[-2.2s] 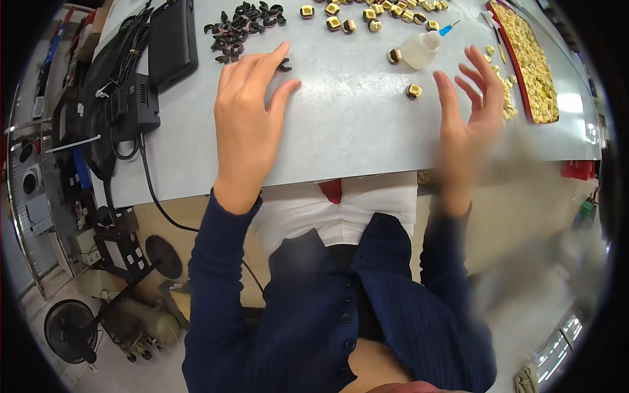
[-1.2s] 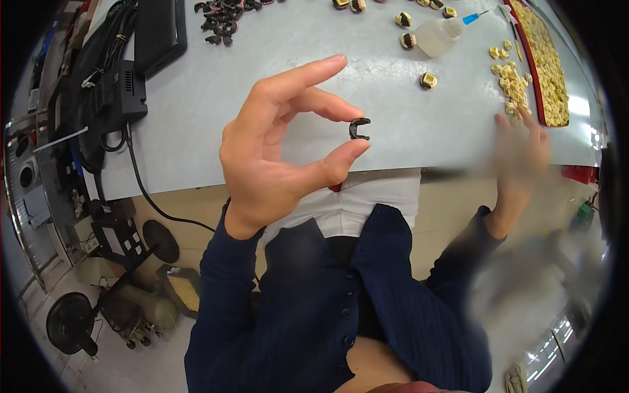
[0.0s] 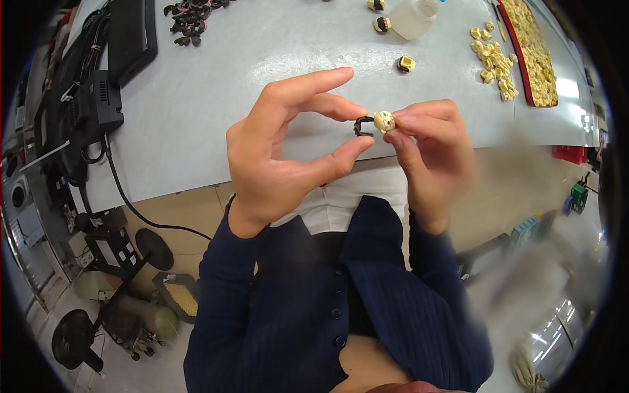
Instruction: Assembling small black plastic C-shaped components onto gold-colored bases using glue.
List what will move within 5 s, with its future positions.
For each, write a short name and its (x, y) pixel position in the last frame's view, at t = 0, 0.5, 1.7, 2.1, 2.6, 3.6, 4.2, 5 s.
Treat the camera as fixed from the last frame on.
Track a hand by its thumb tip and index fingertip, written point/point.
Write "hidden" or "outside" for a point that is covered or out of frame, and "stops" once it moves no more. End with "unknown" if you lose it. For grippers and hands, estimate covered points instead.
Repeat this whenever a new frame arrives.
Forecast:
black C-shaped plastic piece: (363, 126) (361, 124) (415, 110) (392, 126) (369, 156) hidden hidden hidden
pale gold molded base: (383, 122) (379, 123) (424, 116) (395, 134) (379, 156) hidden hidden hidden
assembled gold and black piece: (406, 64) (406, 64) (406, 64) (406, 64) (406, 64) (398, 50) hidden hidden
left hand: (361, 143)/(343, 72) (364, 145)/(339, 72) (362, 134)/(356, 117) (373, 155)/(362, 118) (379, 163)/(379, 132) (392, 59)/outside outside (198, 41)/(190, 23)
right hand: (381, 135)/(400, 116) (368, 132)/(397, 115) (423, 128)/(404, 79) (397, 147)/(387, 79) (382, 162)/(374, 75) (480, 105)/(492, 85) (475, 101)/(480, 85) (491, 105)/(492, 91)

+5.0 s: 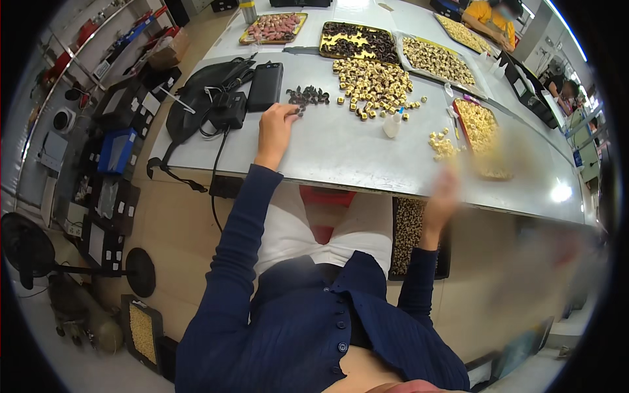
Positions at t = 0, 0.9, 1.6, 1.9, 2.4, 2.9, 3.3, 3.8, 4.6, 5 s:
clear glue bottle with blue needle tip: (392, 126) (392, 126) (391, 130) (391, 133) stops
black C-shaped plastic piece: (300, 112) (335, 150) stops
black C-shaped plastic piece: hidden hidden hidden hidden (301, 108) (298, 113) (297, 135) stops
black C-shaped plastic piece: hidden hidden hidden hidden hidden hidden hidden hidden (312, 104) (320, 124)
left hand: (294, 116)/(295, 104) (329, 138)/(332, 137) (321, 146)/(322, 138) (323, 137)/(329, 125) (303, 126)/(306, 117) (295, 118)/(296, 112) (290, 138)/(286, 143) (299, 118)/(307, 114) (305, 112)/(306, 106) (308, 108)/(316, 102)
right hand: (443, 175)/(444, 168) (403, 133)/(415, 122) (395, 140)/(403, 128) (395, 144)/(403, 132) (397, 149)/(405, 139) stops

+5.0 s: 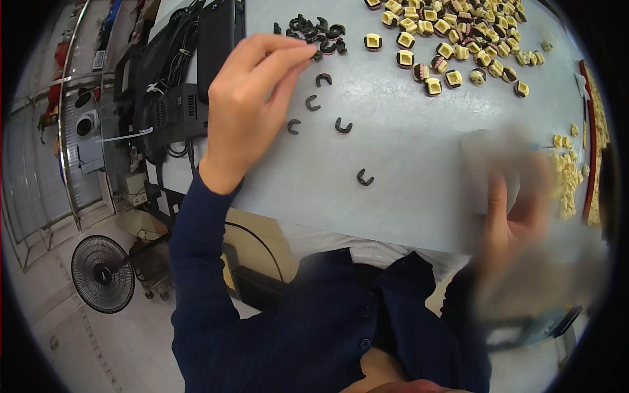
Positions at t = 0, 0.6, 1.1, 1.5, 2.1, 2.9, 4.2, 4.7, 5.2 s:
clear glue bottle with blue needle tip: (486, 155) (487, 156) (487, 158) (490, 155) (490, 156) (499, 157) (492, 209) (466, 204) (463, 200)
black C-shaped plastic piece: (365, 178) (365, 178) (365, 178) (365, 178) (365, 178) (365, 178) (383, 187) stops
black C-shaped plastic piece: (313, 103) (313, 103) (313, 103) (310, 136) stops
black C-shaped plastic piece: (323, 80) (323, 80) (323, 80) (323, 80) (316, 107) hidden (315, 111) stops
black C-shaped plastic piece: (316, 56) (324, 96) (328, 97) (328, 97) (328, 97) (344, 107) (362, 108) stops
left hand: (305, 67)/(316, 53) (313, 82)/(329, 78) (296, 120)/(304, 97) (293, 160)/(295, 129) (308, 115)/(308, 103) (340, 114)/(346, 94) (381, 195)/(381, 153) (370, 194)/(376, 150) (372, 193)/(378, 150)
right hand: (491, 167)/(512, 146) (491, 167)/(513, 143) (490, 169)/(513, 145) (492, 168)/(514, 144) (491, 169)/(515, 145) (497, 172)/(521, 144) (495, 218)/(513, 183) (463, 207)/(497, 158) (457, 202)/(489, 159)

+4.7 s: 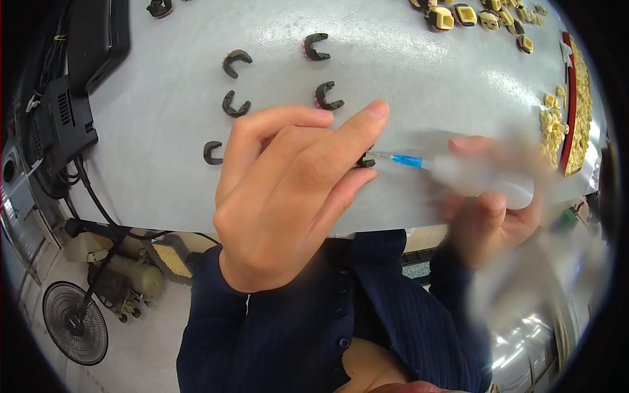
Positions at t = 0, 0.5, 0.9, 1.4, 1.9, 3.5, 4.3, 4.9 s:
clear glue bottle with blue needle tip: (482, 177) (479, 173) (483, 175) (480, 178) (496, 132) (498, 116) (480, 69) (471, 69)
black C-shaped plastic piece: (327, 96) (327, 96) (327, 96) (327, 96) (327, 96) (343, 98) (336, 91) (336, 91)
left hand: (338, 167)/(360, 111) (340, 166)/(364, 111) (340, 169)/(362, 108) (340, 169)/(359, 110) (322, 139)/(304, 82) (325, 122)/(327, 59) (298, 60)/outside (309, 62)/outside
right hand: (501, 195)/(502, 117) (496, 189)/(494, 118) (504, 188)/(497, 124) (491, 186)/(493, 123) (521, 141)/(499, 85) (514, 124)/(497, 76) (488, 46)/(472, 37) (472, 49)/(467, 32)

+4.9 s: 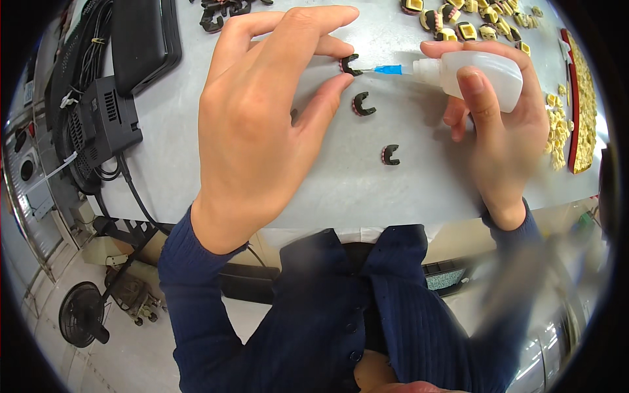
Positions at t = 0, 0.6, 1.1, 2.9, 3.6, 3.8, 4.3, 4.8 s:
clear glue bottle with blue needle tip: (472, 79) (475, 76) (496, 72) (457, 71) (448, 66) (452, 69) (451, 72) (471, 70)
black C-shaped plastic piece: (278, 77) (278, 77) (278, 77) (312, 76) hidden hidden hidden (321, 77)
left hand: (342, 79)/(384, 23) (342, 76)/(379, 17) (285, 85)/(309, 50) (308, 92)/(311, 26) unknown
right hand: (471, 62)/(467, 47) (475, 59)/(468, 45) (511, 60)/(485, 42) (447, 38)/(444, 27) (444, 49)/(436, 31) (450, 49)/(442, 33) (446, 52)/(441, 38) (471, 53)/(459, 35)

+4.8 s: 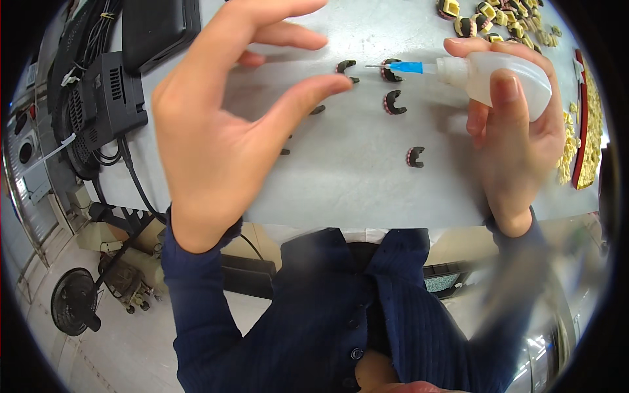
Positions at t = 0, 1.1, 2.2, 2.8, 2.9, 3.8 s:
clear glue bottle with blue needle tip: (499, 82) (508, 90) (512, 84) (512, 96) (510, 101) (478, 118)
black C-shaped plastic piece: (317, 109) (368, 125) (364, 119) (353, 117) (352, 133) (349, 129)
right hand: (503, 66)/(489, 46) (521, 85)/(504, 52) (516, 57)/(501, 36) (527, 84)/(506, 48) (526, 88)/(504, 52) (479, 123)/(468, 74)

